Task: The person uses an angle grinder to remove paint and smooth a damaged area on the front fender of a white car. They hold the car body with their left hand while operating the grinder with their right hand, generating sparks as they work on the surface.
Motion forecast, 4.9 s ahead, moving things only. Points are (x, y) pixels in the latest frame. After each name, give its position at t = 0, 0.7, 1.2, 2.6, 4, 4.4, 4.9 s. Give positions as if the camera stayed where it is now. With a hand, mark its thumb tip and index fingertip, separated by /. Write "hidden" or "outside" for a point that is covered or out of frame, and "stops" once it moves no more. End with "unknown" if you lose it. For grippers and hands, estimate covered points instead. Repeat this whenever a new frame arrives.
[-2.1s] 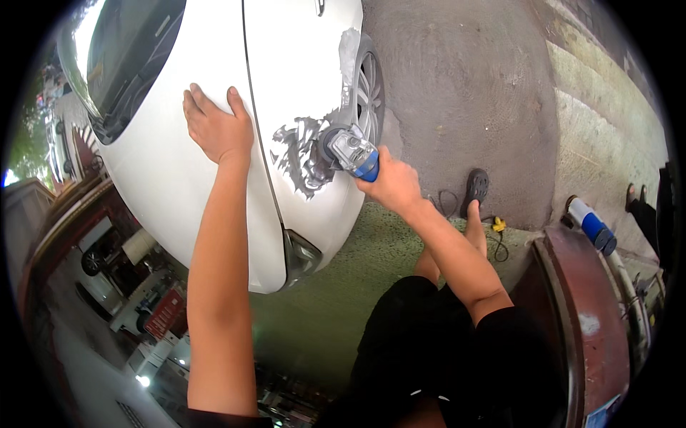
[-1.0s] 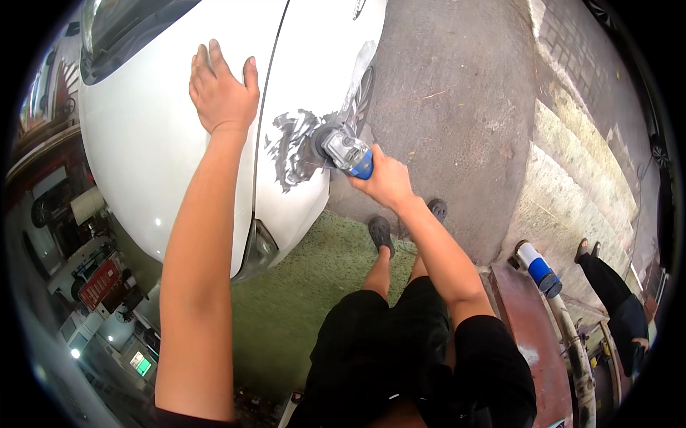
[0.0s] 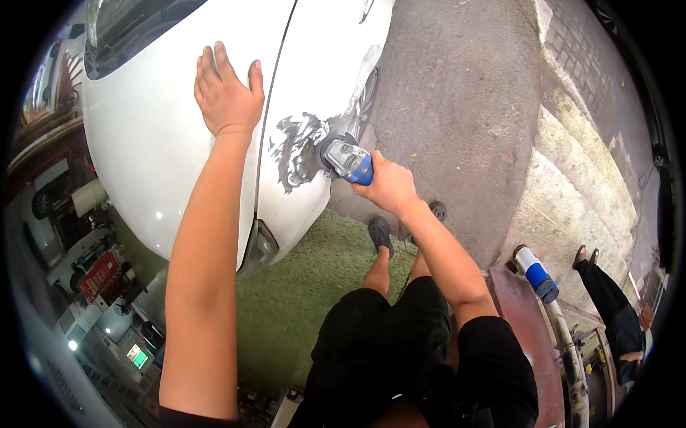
right hand: (357, 185)/(375, 166) (358, 181)/(378, 158) (354, 186)/(374, 165) (360, 178)/(381, 154) stops

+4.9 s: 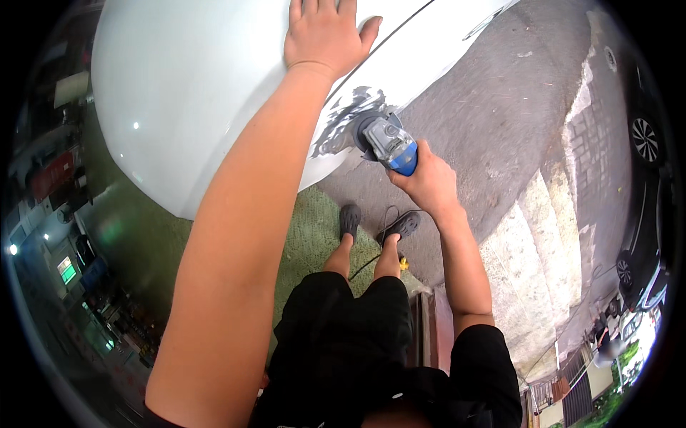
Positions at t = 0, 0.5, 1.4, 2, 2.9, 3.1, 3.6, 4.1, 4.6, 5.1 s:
blue and silver angle grinder: (390, 143) (390, 145) (387, 147) (373, 165) (368, 171) stops
left hand: (376, 16)/outside (369, 19)/outside (377, 20)/outside (369, 15)/outside (363, 12)/outside (362, 13)/outside unknown
right hand: (394, 172)/(415, 155) (396, 174)/(418, 158) (391, 175)/(414, 161) (363, 178)/(379, 166) (363, 173)/(357, 174) (371, 169)/(356, 171) (381, 167)/(352, 167) (380, 167)/(351, 168) (378, 168)/(351, 169) (370, 169)/(350, 172)

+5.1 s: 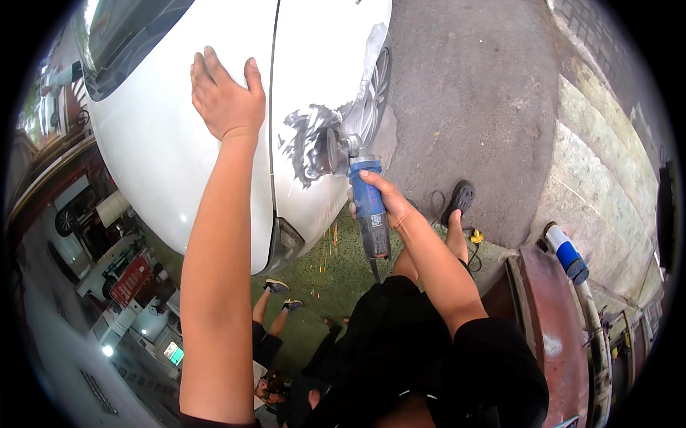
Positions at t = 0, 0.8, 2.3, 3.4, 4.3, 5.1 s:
blue and silver angle grinder: (363, 173) (340, 154) (341, 174) (332, 171) (332, 198) (333, 201)
left hand: (252, 60)/(207, 49) (252, 59)/(208, 46) (254, 58)/(216, 45) (243, 58)/(205, 47) (240, 56)/(201, 46) (239, 52)/(201, 42)
right hand: (362, 173)/(351, 182) (329, 181)/(354, 155) (336, 199)/(352, 170) (323, 195)/(343, 169) (322, 217)/(339, 189) (326, 222)/(343, 197)

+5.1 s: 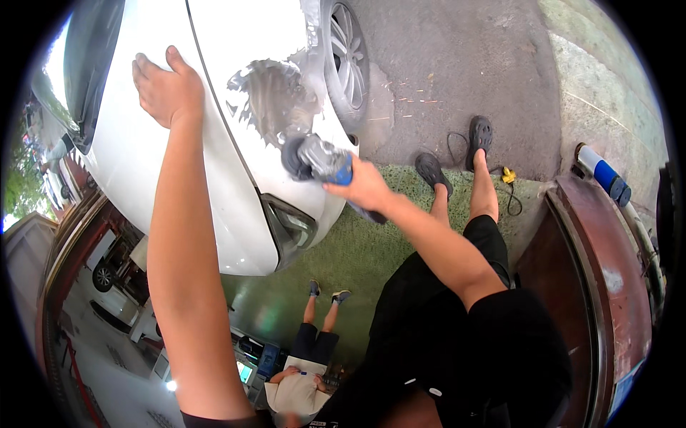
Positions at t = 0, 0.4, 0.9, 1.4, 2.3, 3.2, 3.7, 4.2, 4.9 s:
blue and silver angle grinder: (327, 164) (331, 151) (332, 160) (334, 163) (336, 166) (344, 146) (343, 152) (335, 176) (317, 158)
right hand: (324, 188)/(339, 157) (328, 175)/(346, 148) (326, 184)/(340, 156) (330, 186)/(343, 158) (327, 186)/(343, 161) (331, 166)/(347, 146) (332, 175)/(348, 153) (330, 198)/(343, 171) (318, 187)/(332, 153)

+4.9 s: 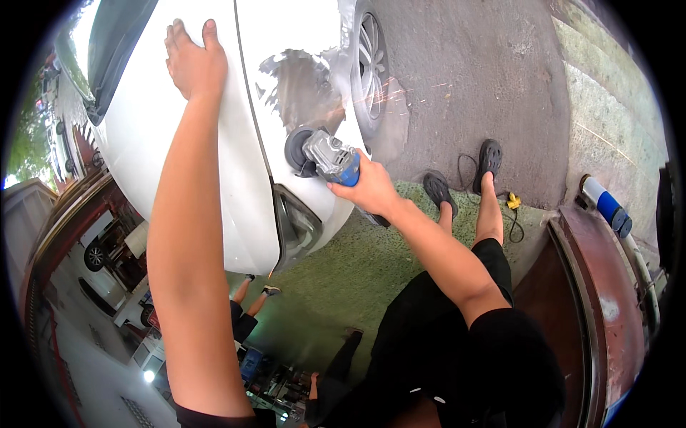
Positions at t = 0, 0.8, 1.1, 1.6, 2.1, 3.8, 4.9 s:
blue and silver angle grinder: (332, 159) (337, 167) (323, 139) (320, 134) (322, 132) (331, 112) (316, 110)
left hand: (212, 21)/(179, 19) (195, 47)/(173, 42) unknown
right hand: (331, 187)/(347, 157) (337, 194)/(353, 165) (324, 171)/(340, 139) (320, 167)/(336, 134) (321, 162)/(339, 129) (329, 143)/(339, 113) (313, 135)/(325, 107)

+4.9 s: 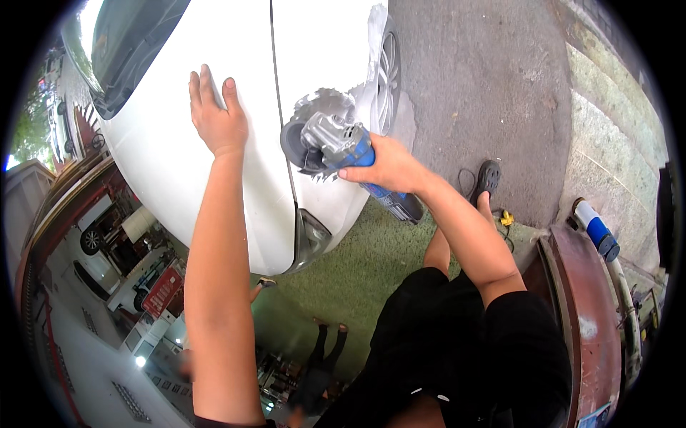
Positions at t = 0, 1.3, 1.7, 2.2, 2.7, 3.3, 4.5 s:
blue and silver angle grinder: (342, 147) (346, 149) (351, 165) (353, 178) (358, 189) (365, 188) (364, 171)
right hand: (340, 174)/(348, 141) (347, 177)/(351, 144) (355, 194)/(363, 158) (357, 205)/(368, 173) (361, 211)/(372, 180) (367, 209)/(378, 181) (367, 194)/(379, 166)

